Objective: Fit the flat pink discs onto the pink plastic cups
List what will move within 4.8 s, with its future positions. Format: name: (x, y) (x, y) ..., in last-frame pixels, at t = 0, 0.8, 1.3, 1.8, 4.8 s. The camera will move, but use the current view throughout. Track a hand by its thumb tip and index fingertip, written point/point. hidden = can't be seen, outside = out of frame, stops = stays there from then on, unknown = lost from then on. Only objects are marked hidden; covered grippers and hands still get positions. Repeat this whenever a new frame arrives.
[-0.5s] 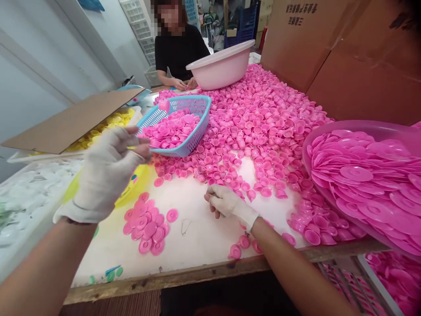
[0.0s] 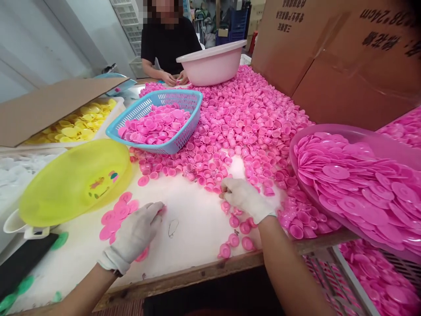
flat pink disc: (161, 210) (224, 208) (222, 206) (220, 204) hidden
left hand: (162, 212)/(164, 213) (224, 205)/(219, 207) (227, 203)/(219, 206) (225, 208)/(219, 205) unknown
right hand: (226, 195)/(224, 195) (230, 203)/(226, 205) (230, 210)/(223, 206) unknown

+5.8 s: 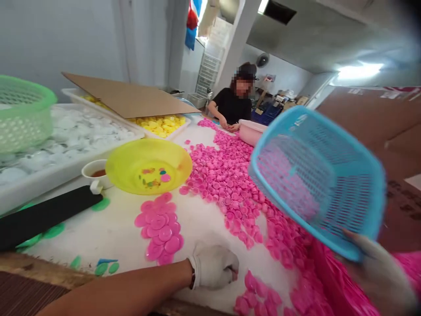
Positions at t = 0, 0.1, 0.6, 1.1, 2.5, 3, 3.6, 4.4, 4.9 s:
blue plastic basket: (278, 181) (266, 164) (229, 158) stops
left hand: (233, 278)/(237, 281) (233, 274)/(236, 277) (210, 206)/(213, 209) (195, 195)/(195, 186) (175, 175)/(173, 174) (167, 183)/(166, 180) unknown

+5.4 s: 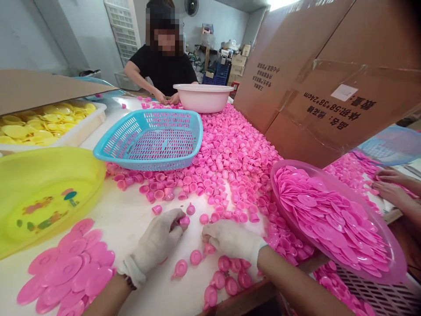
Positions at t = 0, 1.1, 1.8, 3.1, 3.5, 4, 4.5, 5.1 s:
flat pink disc: (163, 254) (163, 254) (163, 254) (179, 268) (200, 256) (170, 284) (169, 292) (165, 290)
small pink plastic cup: hidden hidden hidden (190, 270) (201, 264) (170, 291) (169, 297) (166, 294)
left hand: (184, 224)/(186, 225) (192, 238)/(197, 234) (162, 212)/(162, 208) (160, 276)/(166, 276) (176, 277)/(183, 279) (166, 282)/(166, 290) (171, 286)/(170, 286) (155, 298)/(167, 285)
right hand: (212, 240)/(209, 245) (240, 224)/(234, 228) (232, 222)/(225, 221) (189, 265)/(180, 268) (201, 264)/(200, 247) (177, 291)/(175, 290) (175, 292)/(172, 293) (174, 295)/(172, 298)

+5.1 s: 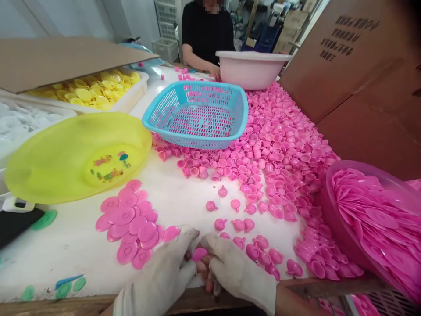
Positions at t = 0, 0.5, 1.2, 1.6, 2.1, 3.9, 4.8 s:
flat pink disc: (199, 255) (192, 111) stops
flat pink disc: (172, 233) (176, 235) (201, 242) (198, 244) (198, 248) (179, 111) (179, 111)
flat pink disc: hidden hidden hidden hidden hidden (149, 233) (195, 258)
small pink plastic cup: (201, 258) (192, 114) stops
small pink plastic cup: hidden hidden (201, 247) (198, 249) (198, 252) (178, 113) (178, 113)
left hand: (189, 257)/(199, 249) (171, 235)/(173, 236) (202, 240)/(198, 241) (202, 235)/(198, 240) (200, 244)/(196, 246) (147, 233)/(151, 230) (199, 254)/(194, 256)
right hand: (206, 260)/(204, 262) (218, 196)/(208, 186) (204, 239)/(200, 246) (203, 242)/(201, 248) (203, 245)/(199, 252) (230, 212)/(220, 203) (197, 255)/(193, 253)

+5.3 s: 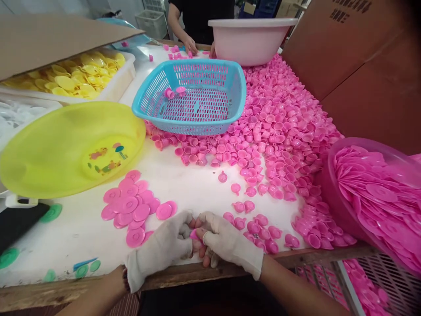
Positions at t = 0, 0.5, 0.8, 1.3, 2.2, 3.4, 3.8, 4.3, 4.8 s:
flat pink disc: (195, 234) (199, 236) (173, 94) (173, 94) (173, 94) (173, 94) hidden hidden hidden
flat pink disc: (164, 211) (164, 211) (166, 211) (176, 224) (204, 230) (171, 96) stops
flat pink disc: (172, 207) (172, 207) (172, 207) (172, 207) (172, 207) (172, 207) (171, 208) (192, 234) (197, 232)
small pink plastic cup: (197, 237) (201, 246) (224, 99) hidden hidden hidden hidden hidden hidden
small pink plastic cup: hidden hidden (234, 228) (204, 235) (205, 235) (201, 101) hidden hidden hidden
left hand: (199, 239)/(198, 232) (185, 234)/(190, 228) (163, 211)/(164, 212) (173, 223)/(173, 220) (204, 237)/(202, 233) (228, 247)/(238, 239) (178, 251)/(185, 238) (196, 231)/(191, 229) (201, 230)/(194, 227)
right hand: (198, 231)/(194, 229) (201, 227)/(197, 229) (237, 188)/(227, 173) (204, 229)/(198, 227) (209, 231)/(206, 234) (208, 185)/(198, 179) (180, 206)/(173, 203) (206, 228)/(196, 224) (198, 230)/(194, 227)

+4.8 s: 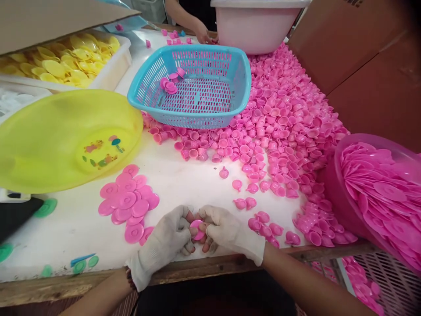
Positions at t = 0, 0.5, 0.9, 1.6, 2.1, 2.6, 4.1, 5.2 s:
flat pink disc: (197, 230) (195, 228) (216, 159) (233, 185) (233, 185) (233, 185) (216, 173) (204, 199)
flat pink disc: hidden hidden (151, 202) (171, 215) (209, 225) (210, 220) (206, 89) (206, 89)
small pink plastic cup: (198, 233) (196, 231) (218, 165) (233, 187) (233, 187) (233, 187) hidden (205, 202)
small pink plastic cup: hidden hidden hidden (208, 224) (210, 230) (212, 225) (206, 91) (206, 91)
left hand: (202, 228)/(194, 225) (198, 237)/(200, 226) (151, 216)/(154, 211) (167, 221)/(168, 213) (212, 224)/(208, 224) (212, 223)/(209, 219) (145, 240)/(154, 230) (209, 195)/(201, 197)
right hand: (198, 228)/(195, 225) (196, 227)/(195, 230) (227, 191)/(221, 170) (205, 220)/(200, 218) (213, 220)/(212, 223) (210, 214)/(210, 216) (220, 192)/(206, 183) (205, 198)/(204, 196)

